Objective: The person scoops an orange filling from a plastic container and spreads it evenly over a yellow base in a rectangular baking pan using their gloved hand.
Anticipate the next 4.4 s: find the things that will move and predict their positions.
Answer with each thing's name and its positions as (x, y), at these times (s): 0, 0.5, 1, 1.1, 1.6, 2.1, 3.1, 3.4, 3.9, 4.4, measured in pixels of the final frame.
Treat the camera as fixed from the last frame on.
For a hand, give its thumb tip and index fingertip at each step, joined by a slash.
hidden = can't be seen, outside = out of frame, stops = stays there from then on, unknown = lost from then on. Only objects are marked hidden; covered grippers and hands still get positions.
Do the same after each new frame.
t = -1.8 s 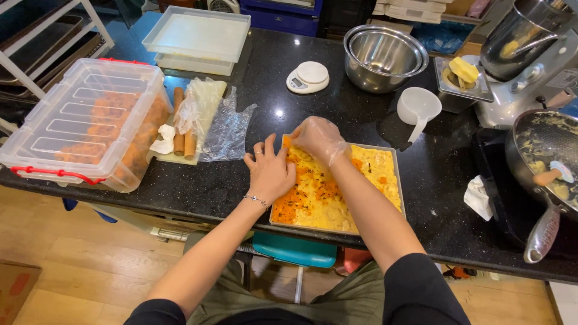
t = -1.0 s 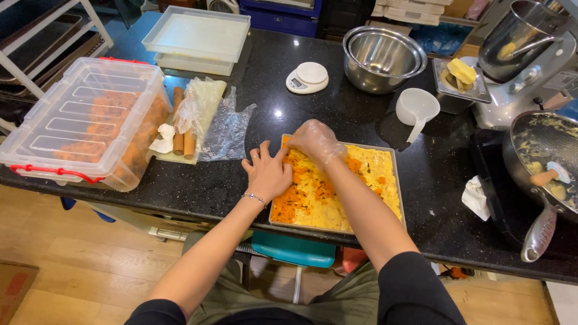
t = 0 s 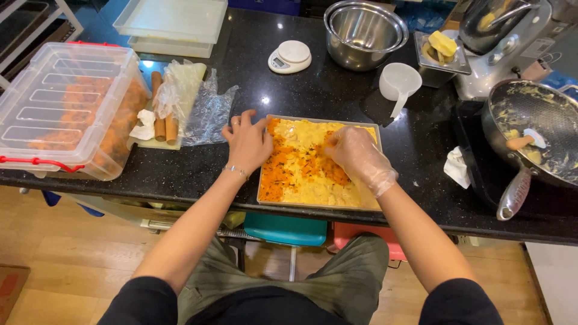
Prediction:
orange crumbly filling: (329, 144) (280, 132) (289, 131) (288, 130) (279, 130) (278, 127) (286, 127) (277, 123) (278, 122) (282, 123)
left hand: (264, 137)/(271, 125) (266, 159)/(274, 143) (265, 152)/(273, 138) (267, 151)/(275, 138) (267, 151)/(275, 139) (272, 152)/(278, 141) (267, 142)/(274, 130) (267, 142)/(274, 131) (267, 140)/(274, 130) (269, 137)/(276, 127)
right hand: (321, 157)/(325, 148) (279, 136)/(281, 132) (287, 132)/(292, 130) (286, 130)/(292, 129) (279, 132)/(280, 129) (280, 128)/(279, 125) (286, 120)/(291, 125) (282, 121)/(282, 121) (281, 121)/(281, 122) (283, 118)/(287, 121)

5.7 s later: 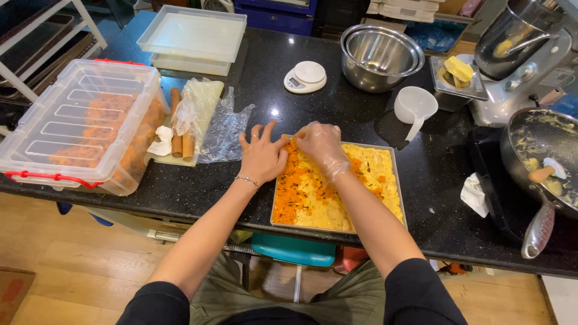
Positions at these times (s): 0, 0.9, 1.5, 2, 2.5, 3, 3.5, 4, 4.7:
orange crumbly filling: (294, 143) (302, 145) (299, 145) (317, 144) (297, 146) (311, 147) (301, 149) (313, 150) (304, 151)
left hand: (281, 150)/(289, 143) (284, 157)/(292, 148) (283, 154)/(294, 142) (285, 156)/(298, 145) (282, 153)/(288, 145) (287, 158)/(292, 155) (285, 161)/(293, 155) (282, 160)/(289, 148) (285, 168)/(286, 151)
right hand: (294, 142)/(296, 142) (302, 143)/(304, 144) (299, 145)/(301, 145) (315, 145)/(316, 145) (302, 151)/(302, 147) (313, 152)/(311, 148) (301, 152)/(304, 152) (313, 156)/(314, 151) (302, 157)/(305, 154)

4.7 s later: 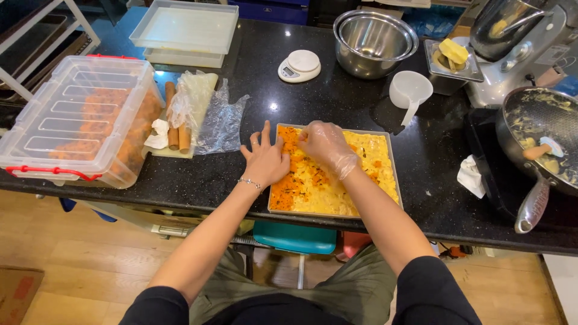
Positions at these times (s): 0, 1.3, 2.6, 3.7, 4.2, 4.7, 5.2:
orange crumbly filling: (300, 139) (299, 146) (305, 150) (311, 153) (306, 148) (300, 146) (309, 146)
left hand: (282, 157)/(282, 140) (285, 160)/(296, 149) (281, 168)/(292, 152) (284, 168)/(293, 159) (284, 169)/(295, 158) (286, 162)/(295, 152) (284, 156)/(293, 142)
right hand: (298, 145)/(301, 142) (299, 146)/(299, 145) (305, 152)/(305, 148) (310, 157)/(311, 154) (306, 153)/(309, 151) (300, 147)/(303, 144) (309, 149)/(312, 148)

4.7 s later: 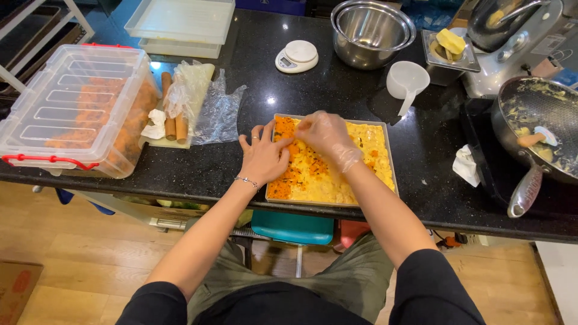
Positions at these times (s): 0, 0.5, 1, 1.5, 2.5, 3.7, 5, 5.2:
orange crumbly filling: (296, 135) (306, 135) (304, 143) (299, 144) (303, 138) (316, 143) (312, 156) (301, 159)
left hand: (283, 150)/(291, 141) (280, 145)/(289, 131) (282, 157)/(293, 150) (284, 160)/(294, 149) (284, 155)/(296, 146) (279, 155)/(295, 138) (282, 174)/(294, 164) (289, 179)/(299, 166)
right hand: (297, 136)/(300, 133) (305, 138)/(309, 137) (304, 149)/(308, 147) (299, 149)/(303, 147) (303, 140)/(306, 141) (319, 148)/(316, 144) (312, 157)/(307, 156) (305, 160)/(300, 156)

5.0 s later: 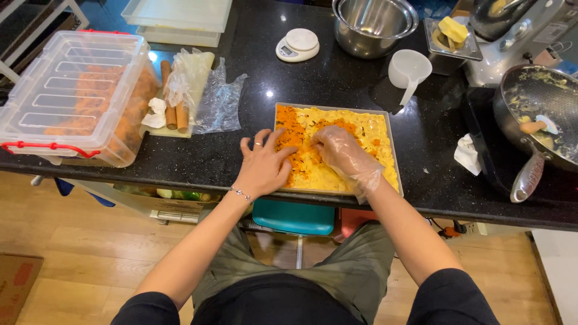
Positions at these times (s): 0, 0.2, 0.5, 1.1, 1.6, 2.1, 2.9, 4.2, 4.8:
orange crumbly filling: (312, 144) (301, 147) (300, 148) (303, 145) (301, 143) (306, 141) (309, 136) (310, 133) (305, 131)
left hand: (283, 162)/(294, 152) (290, 166)/(300, 154) (291, 166)/(297, 157) (292, 161)/(295, 157) (291, 160)/(293, 155) (295, 157)/(296, 148) (294, 149)/(296, 139) (292, 151)/(299, 144) (297, 150)/(303, 142)
right hand: (312, 146)/(307, 145) (305, 148)/(301, 145) (302, 153)/(300, 143) (307, 145)/(301, 143) (298, 149)/(298, 142) (305, 149)/(306, 144) (308, 140)/(308, 136) (310, 132)/(314, 137) (308, 131)/(311, 134)

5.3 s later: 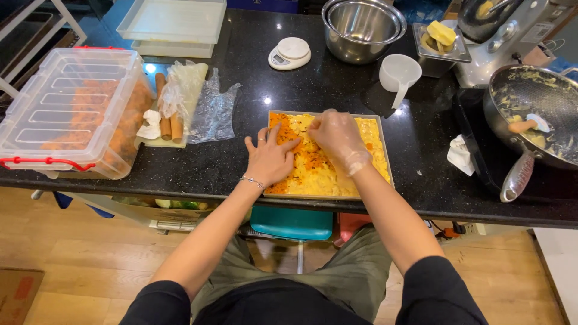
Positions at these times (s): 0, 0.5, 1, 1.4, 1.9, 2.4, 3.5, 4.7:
orange crumbly filling: (310, 133) (304, 147) (297, 153) (300, 151) (301, 155) (309, 151) (306, 148) (314, 147)
left hand: (287, 152)/(298, 143) (278, 166)/(293, 155) (277, 164)/(289, 151) (277, 167)/(294, 150) (283, 171)/(294, 161) (281, 167)/(292, 158) (284, 167)/(293, 159) (291, 165)/(301, 158)
right hand: (307, 137)/(310, 135) (305, 153)/(306, 156) (299, 156)/(298, 154) (298, 155)/(299, 153) (301, 157)/(303, 161) (308, 152)/(312, 155) (307, 152)/(309, 152) (314, 151)/(319, 153)

